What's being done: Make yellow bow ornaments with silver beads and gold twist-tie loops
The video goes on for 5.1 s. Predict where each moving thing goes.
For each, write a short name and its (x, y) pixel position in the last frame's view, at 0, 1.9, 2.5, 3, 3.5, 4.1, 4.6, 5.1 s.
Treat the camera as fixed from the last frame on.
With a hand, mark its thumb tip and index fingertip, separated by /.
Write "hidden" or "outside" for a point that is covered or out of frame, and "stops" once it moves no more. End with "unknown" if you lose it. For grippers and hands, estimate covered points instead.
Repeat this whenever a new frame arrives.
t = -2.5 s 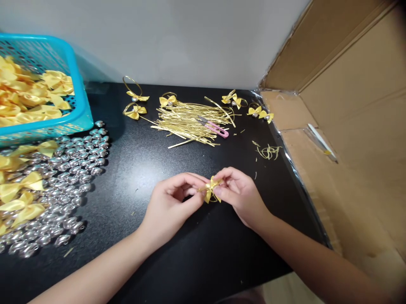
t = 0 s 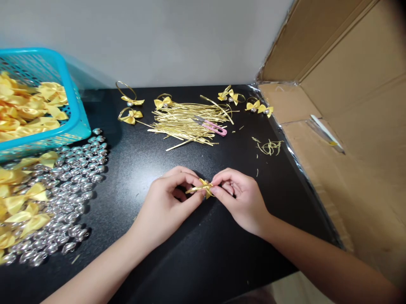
yellow bow with silver bead and gold loop: (205, 187) (197, 180) (196, 179) (201, 176) (202, 177) (204, 180) (211, 191) (211, 188)
needle with yellow thread: hidden (254, 170) (252, 174) (251, 178) (223, 170) (225, 168) (218, 172) (216, 174)
left hand: (206, 190)/(204, 193) (198, 185)/(191, 185) (198, 183)/(192, 185) (199, 178)/(197, 174) (201, 178)/(197, 175) (202, 182)/(197, 180) (206, 196)/(209, 187) (197, 193)/(199, 190)
right hand: (212, 188)/(211, 188) (392, 156)/outside unknown

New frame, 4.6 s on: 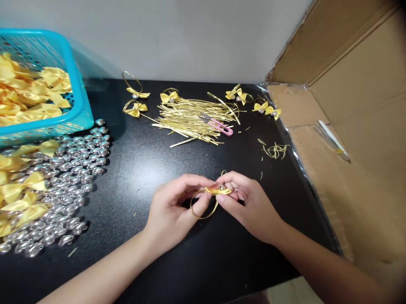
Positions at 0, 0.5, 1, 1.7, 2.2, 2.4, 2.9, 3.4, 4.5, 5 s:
yellow bow with silver bead and gold loop: (216, 192) (215, 188) (214, 189) (213, 191) (215, 188) (216, 189) (218, 187) (213, 193) (198, 174) (198, 171)
needle with yellow thread: (223, 172) (220, 175) (221, 175) (221, 175) (229, 174) (229, 175) (230, 178) hidden hidden (251, 211)
left hand: (210, 196)/(214, 188) (201, 193)/(204, 190) (206, 191)/(210, 197) (207, 192)/(208, 199) (212, 199)/(216, 201) (211, 199)/(217, 202) (205, 197)/(212, 199) (217, 200)/(217, 193) (200, 173)/(197, 172) (197, 170)/(193, 170)
right hand: (216, 196)/(215, 192) (216, 193)/(219, 194) (216, 195)/(220, 196) (218, 195)/(222, 193) (220, 190)/(218, 190) (225, 188)/(222, 196) (228, 187)/(226, 194) (222, 193)/(224, 202) unknown

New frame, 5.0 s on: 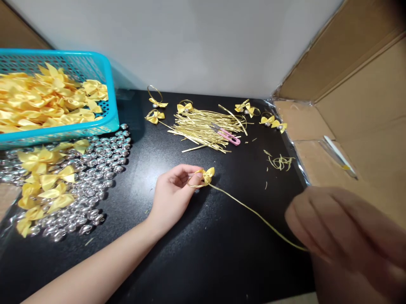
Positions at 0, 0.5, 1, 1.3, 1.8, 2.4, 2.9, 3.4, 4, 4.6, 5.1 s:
yellow bow with silver bead and gold loop: (207, 176) (210, 176) (214, 167) (203, 158) (201, 161) (198, 164) (198, 167) (198, 169) stops
needle with yellow thread: (257, 214) (219, 188) (228, 181) (227, 195) (226, 192) (225, 189) (218, 173) stops
left hand: (206, 175)/(202, 174) (210, 182)/(205, 175) (213, 178)/(209, 171) (206, 166)/(203, 153) (200, 161)/(205, 161) (197, 162)/(200, 156) (199, 166)/(201, 161) (204, 173)/(201, 171) (199, 164)/(200, 169) stops
right hand: (349, 231)/(309, 227) (222, 192)/(217, 185) (211, 177)/(215, 178) (209, 162)/(206, 166) (205, 163)/(205, 169) (209, 162)/(206, 171) (201, 172)/(204, 172) (204, 173)/(205, 171) (204, 169)/(205, 169) (205, 167)/(207, 173) (205, 170)/(205, 168)

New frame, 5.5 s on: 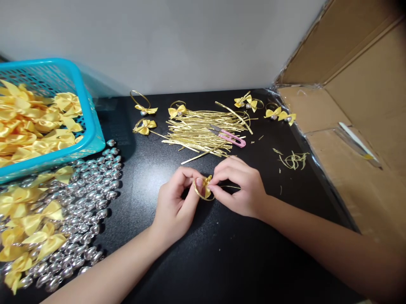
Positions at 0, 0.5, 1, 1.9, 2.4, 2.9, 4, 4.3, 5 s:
left hand: (202, 182)/(203, 186) (204, 191)/(199, 191) (202, 180)/(203, 177) (209, 186)/(210, 188) (206, 185)/(207, 187) (208, 188)/(209, 185) (207, 188)/(209, 187) stops

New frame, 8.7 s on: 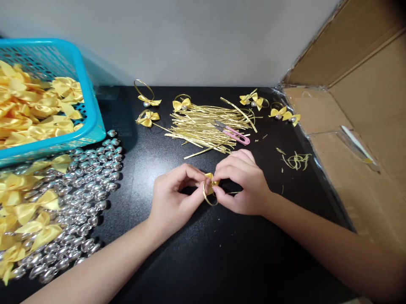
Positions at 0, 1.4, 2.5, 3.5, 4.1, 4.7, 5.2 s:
right hand: (216, 183)/(217, 186) (216, 177)/(219, 185) (218, 179)/(220, 179) (217, 181)/(220, 183) (219, 179)/(218, 184) (219, 179)/(223, 183) (222, 173)/(226, 164)

